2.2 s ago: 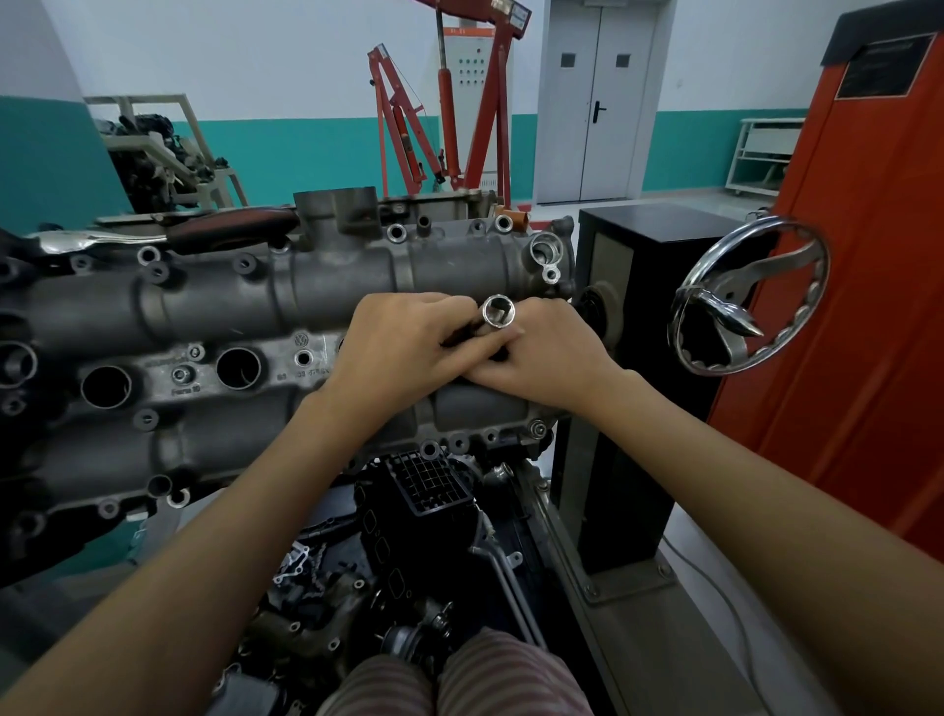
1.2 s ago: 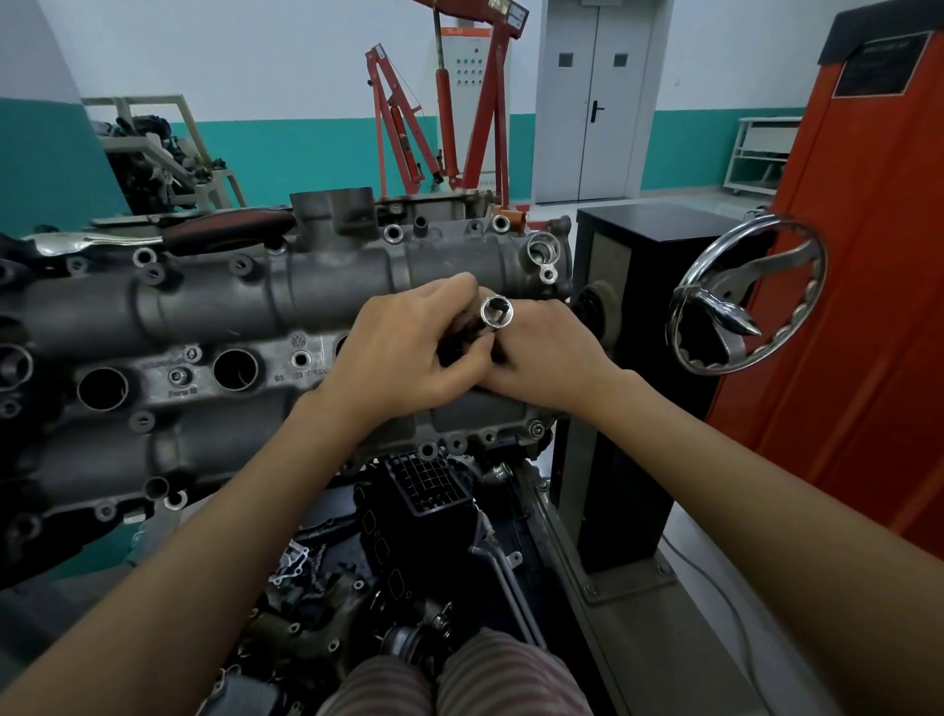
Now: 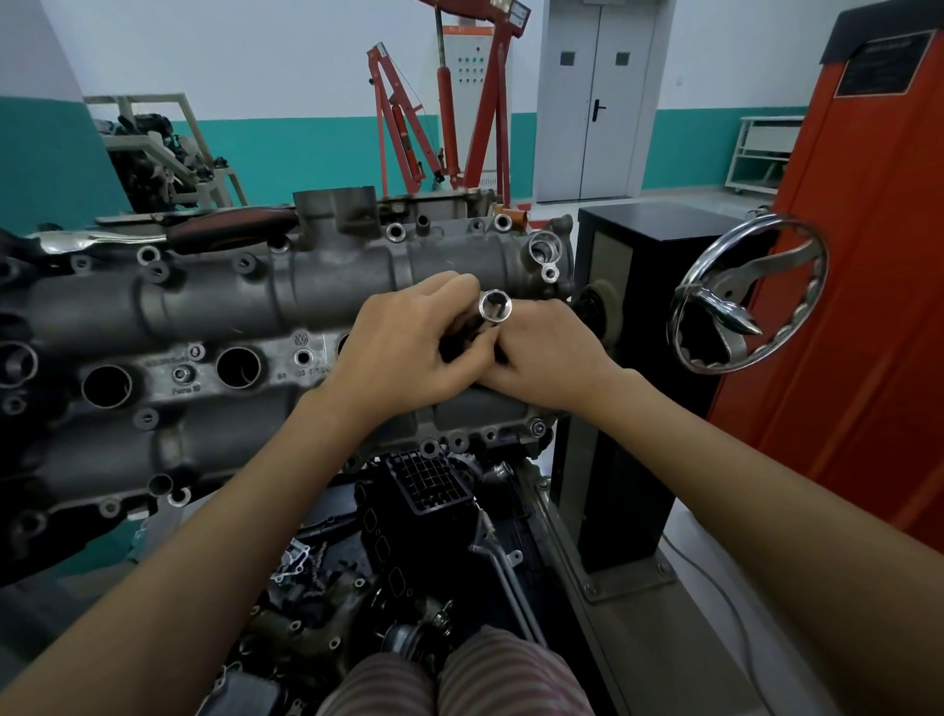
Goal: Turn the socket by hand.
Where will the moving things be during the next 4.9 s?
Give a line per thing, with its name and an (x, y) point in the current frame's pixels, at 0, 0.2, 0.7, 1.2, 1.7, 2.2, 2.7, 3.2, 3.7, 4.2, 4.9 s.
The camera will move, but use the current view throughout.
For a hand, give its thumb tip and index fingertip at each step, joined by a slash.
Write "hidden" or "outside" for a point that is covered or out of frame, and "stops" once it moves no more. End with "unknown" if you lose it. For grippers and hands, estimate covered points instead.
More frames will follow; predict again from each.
left hand: (491, 322)/(456, 326) (500, 310)/(460, 336) (490, 326)/(464, 327) (497, 308)/(455, 336) (492, 315)/(466, 337) (507, 319)/(445, 343) (493, 314)/(464, 321) (508, 317)/(447, 347) (492, 321)/(457, 325) (507, 314)/(446, 344) (505, 313)/(441, 349)
right hand: (460, 344)/(478, 341) (448, 344)/(477, 347) (459, 344)/(467, 323) (470, 335)/(491, 349) (459, 342)/(477, 339) (470, 335)/(495, 354) (462, 339)/(481, 340) (467, 336)/(498, 349) (463, 341)/(484, 347) (463, 336)/(485, 347) (464, 333)/(503, 354)

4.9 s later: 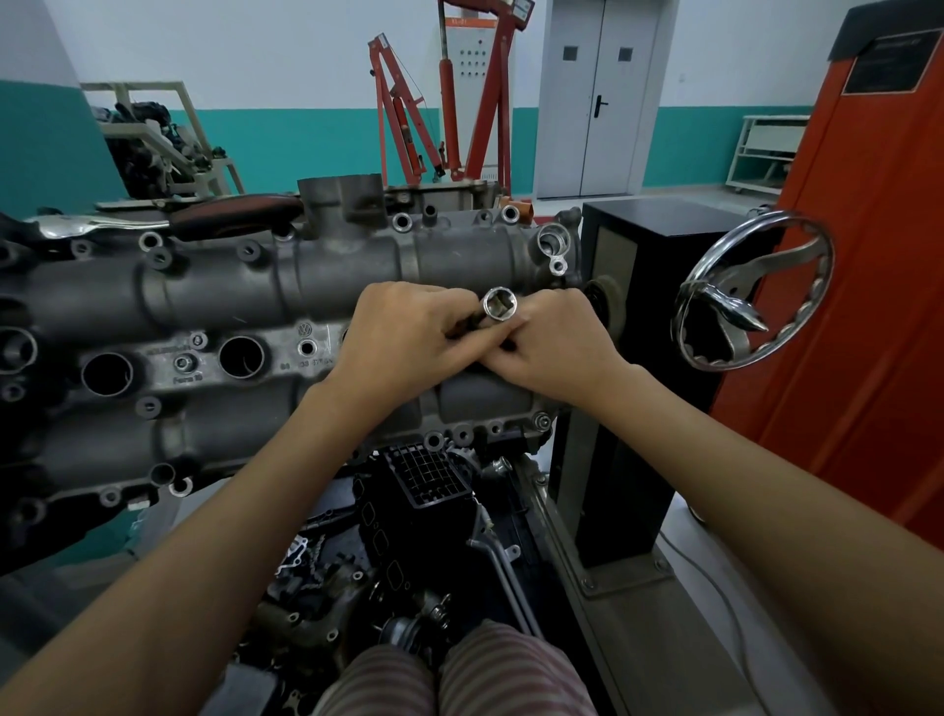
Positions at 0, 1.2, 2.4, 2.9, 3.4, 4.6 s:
left hand: (513, 306)/(447, 342) (504, 310)/(459, 322) (511, 304)/(468, 324) (514, 304)/(462, 330) (515, 306)/(462, 331) (516, 308)/(467, 325)
right hand: (470, 325)/(508, 348) (466, 337)/(472, 324) (469, 329)/(476, 327) (468, 327)/(485, 335) (468, 329)/(493, 346) (467, 331)/(483, 339)

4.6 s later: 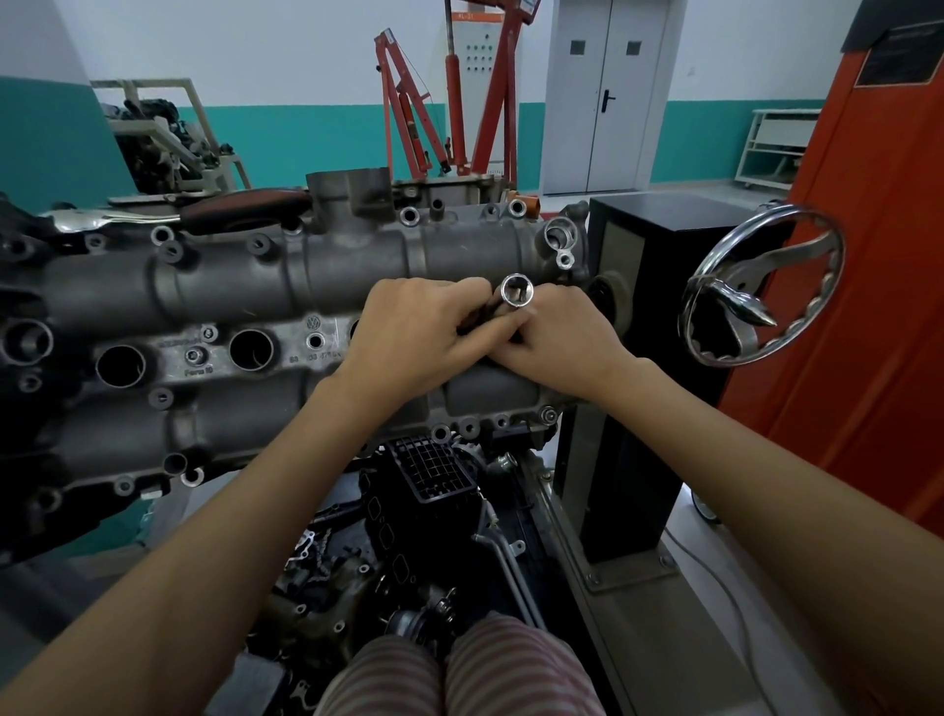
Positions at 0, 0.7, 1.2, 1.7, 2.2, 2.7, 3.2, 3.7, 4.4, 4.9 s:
right hand: (474, 324)/(490, 333) (473, 327)/(476, 313) (472, 323)/(484, 325) (472, 326)/(486, 340) (479, 329)/(490, 327) (473, 328)/(478, 312) (477, 326)/(483, 326) (475, 325)/(485, 335) (476, 329)/(477, 313) (475, 324)/(483, 329)

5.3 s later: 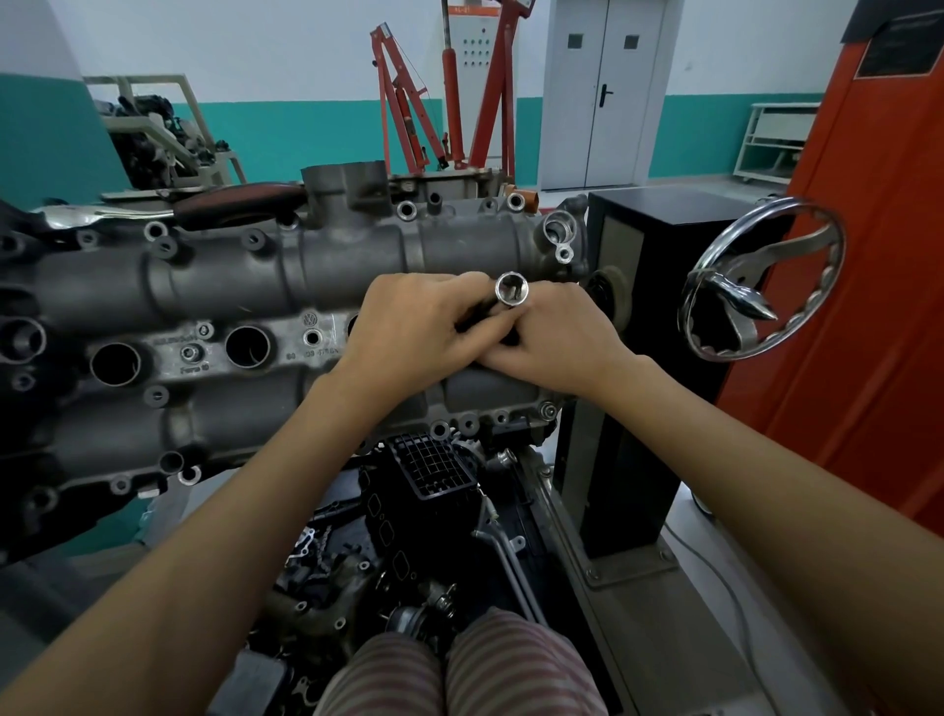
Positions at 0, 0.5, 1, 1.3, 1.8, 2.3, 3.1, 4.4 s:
right hand: (468, 329)/(482, 323) (471, 324)/(484, 305) (469, 321)/(474, 306) (465, 327)/(482, 324) (462, 329)/(486, 312) (472, 326)/(487, 306) (470, 326)/(481, 306) (467, 327)/(484, 330)

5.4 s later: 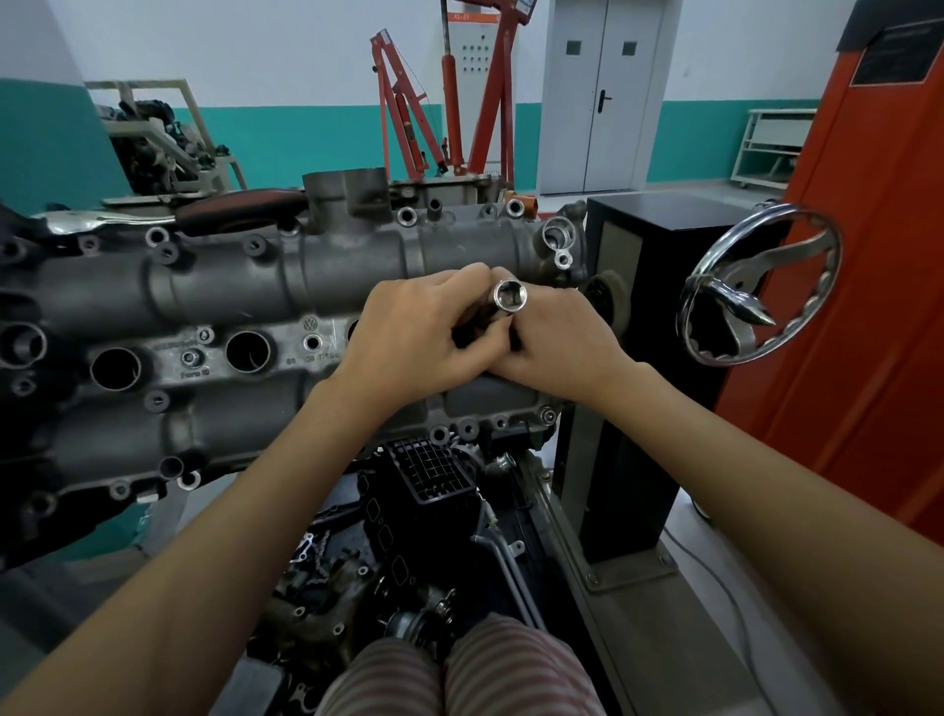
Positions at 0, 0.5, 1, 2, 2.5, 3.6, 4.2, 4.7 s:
left hand: (504, 305)/(472, 316) (504, 302)/(471, 313) (509, 300)/(463, 320) (514, 306)/(468, 324) (511, 302)/(466, 326) (511, 304)/(469, 324) (518, 302)/(476, 318) (508, 298)/(457, 331)
right hand: (469, 330)/(484, 308) (475, 329)/(484, 313) (471, 328)/(478, 317) (472, 328)/(472, 325) (467, 329)/(486, 335) (467, 330)/(484, 308) (472, 324)/(484, 323) (472, 324)/(502, 339)

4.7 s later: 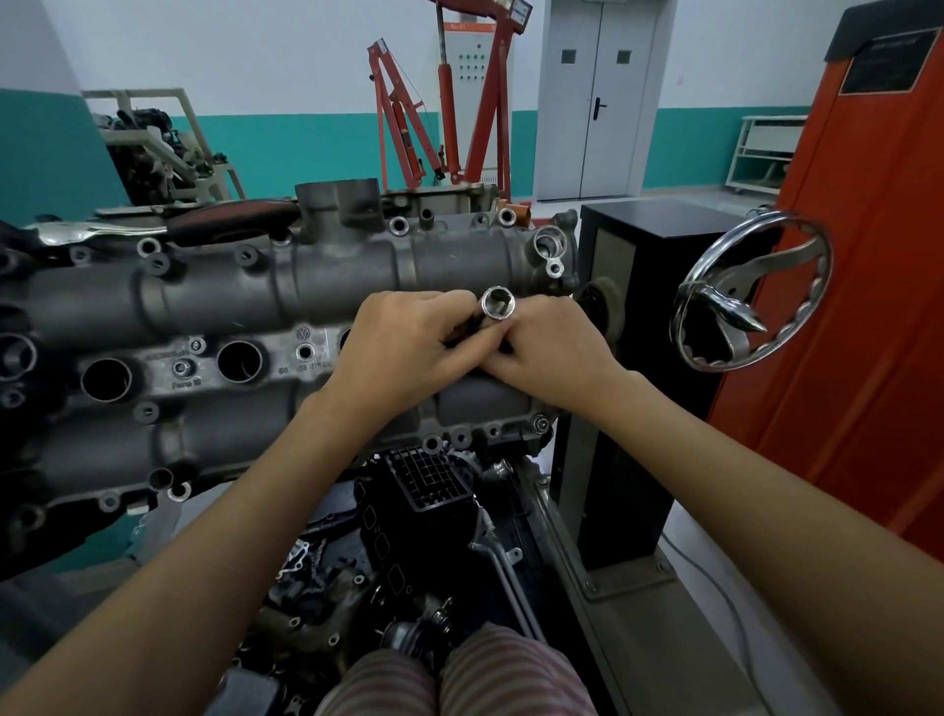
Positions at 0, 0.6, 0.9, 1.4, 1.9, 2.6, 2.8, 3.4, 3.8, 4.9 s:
left hand: (500, 307)/(449, 339) (496, 306)/(453, 335) (506, 309)/(464, 326) (512, 310)/(454, 339) (497, 307)/(458, 335) (492, 313)/(457, 334) (504, 309)/(451, 339) (496, 309)/(453, 338) stops
right hand: (464, 332)/(495, 347) (465, 334)/(491, 347) (464, 336)/(473, 330) (463, 330)/(482, 336) (461, 339)/(484, 335) (462, 341)/(483, 335) (465, 334)/(487, 343) (460, 340)/(489, 342) (466, 339)/(478, 321) (461, 338)/(475, 333)

